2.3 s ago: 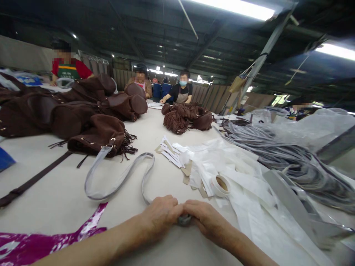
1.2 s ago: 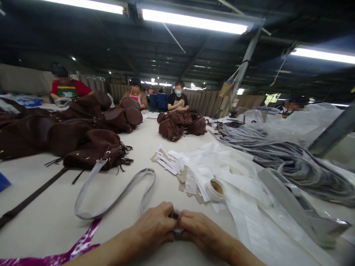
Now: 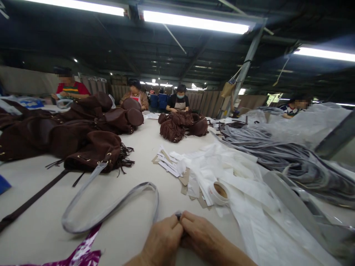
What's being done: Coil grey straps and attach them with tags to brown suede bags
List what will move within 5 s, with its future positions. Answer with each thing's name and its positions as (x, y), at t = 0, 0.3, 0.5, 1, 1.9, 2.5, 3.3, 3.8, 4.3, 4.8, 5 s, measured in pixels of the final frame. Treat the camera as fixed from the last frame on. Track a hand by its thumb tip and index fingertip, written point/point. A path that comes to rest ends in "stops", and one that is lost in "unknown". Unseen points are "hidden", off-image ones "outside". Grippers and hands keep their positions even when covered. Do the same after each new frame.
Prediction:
grey sleeved strap: (141, 186) (142, 182) (144, 188) (141, 195) (128, 234) (182, 224) (183, 221) (184, 225) (181, 225) (180, 226) (178, 221)
left hand: (178, 232)/(182, 232) (179, 229)/(182, 232) (180, 233)/(181, 234) (180, 242)/(180, 241) (180, 245)/(182, 243) (176, 236)/(180, 237) (179, 242)/(185, 239) (176, 243)/(180, 241) (174, 240)/(177, 243) (173, 242)/(177, 245) (177, 243)/(182, 245)
right hand: (182, 233)/(181, 233) (185, 230)/(184, 234) (184, 233)/(184, 237) (185, 234)/(186, 240) (187, 241)/(188, 245) (191, 235)/(192, 240) (190, 236)/(193, 245) (189, 242)/(192, 246) (188, 241)/(191, 243) (189, 238)/(191, 244) (186, 240)/(185, 241)

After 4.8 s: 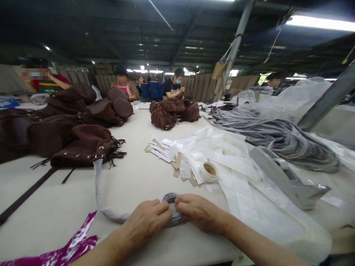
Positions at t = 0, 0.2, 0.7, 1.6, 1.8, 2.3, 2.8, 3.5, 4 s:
grey sleeved strap: (171, 207) (169, 203) (173, 203) (173, 205) (170, 201) (169, 198) stops
brown suede fringed bag: (85, 146) (85, 146) (85, 146) (96, 150) (99, 155) (100, 156) (107, 163) (110, 172) (114, 182)
right hand: (179, 216)/(182, 220) (177, 217)/(176, 218) (182, 212)/(182, 218) (183, 213)/(183, 219) (181, 216)/(177, 218) (182, 212)/(179, 217) (180, 214)/(176, 217) (177, 214)/(176, 216) (173, 214)/(173, 215)

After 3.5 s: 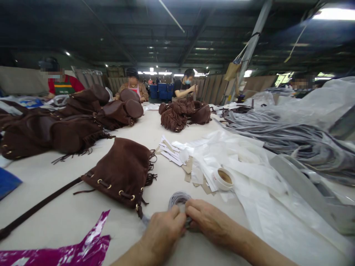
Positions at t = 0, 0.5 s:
brown suede fringed bag: (122, 171) (126, 181)

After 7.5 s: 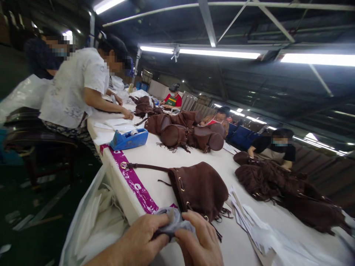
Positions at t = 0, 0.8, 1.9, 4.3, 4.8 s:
white paper tag band: (183, 226) (171, 221) (170, 226) hidden hidden
left hand: (167, 240)/(170, 242) (167, 230)/(172, 233) (166, 228)/(167, 241) unknown
right hand: (182, 237)/(175, 237) (177, 216)/(179, 195) (170, 219)/(168, 225) unknown

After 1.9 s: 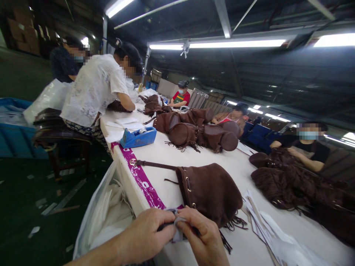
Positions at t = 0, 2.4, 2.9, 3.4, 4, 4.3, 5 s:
grey sleeved strap: (175, 222) hidden hidden (217, 254) (217, 259) (217, 259) (217, 262)
white paper tag band: (178, 228) hidden hidden (215, 264) outside outside (212, 265)

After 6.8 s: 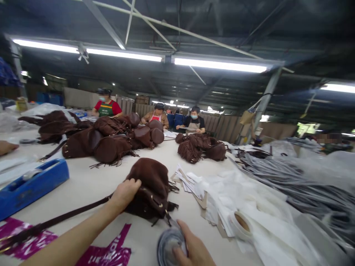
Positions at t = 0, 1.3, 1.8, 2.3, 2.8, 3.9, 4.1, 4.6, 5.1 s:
grey sleeved strap: (171, 247) (167, 175) stops
brown suede fringed bag: (149, 186) (135, 170) stops
brown strap with gold ring: (58, 219) (58, 219) (58, 219) (65, 232) (93, 218) (96, 214) (97, 213) stops
white paper tag band: (175, 242) (169, 175) stops
translucent white sleeve: hidden (208, 173) (144, 196) outside outside outside outside outside outside
left hand: (132, 185)/(137, 184) (178, 199)/(184, 198) (146, 182)/(150, 188) outside outside outside outside outside outside
right hand: (174, 234)/(173, 210) (198, 152)/(198, 154) (144, 191)/(148, 195) (83, 228)/(80, 235) (43, 252)/(44, 262) outside outside outside outside

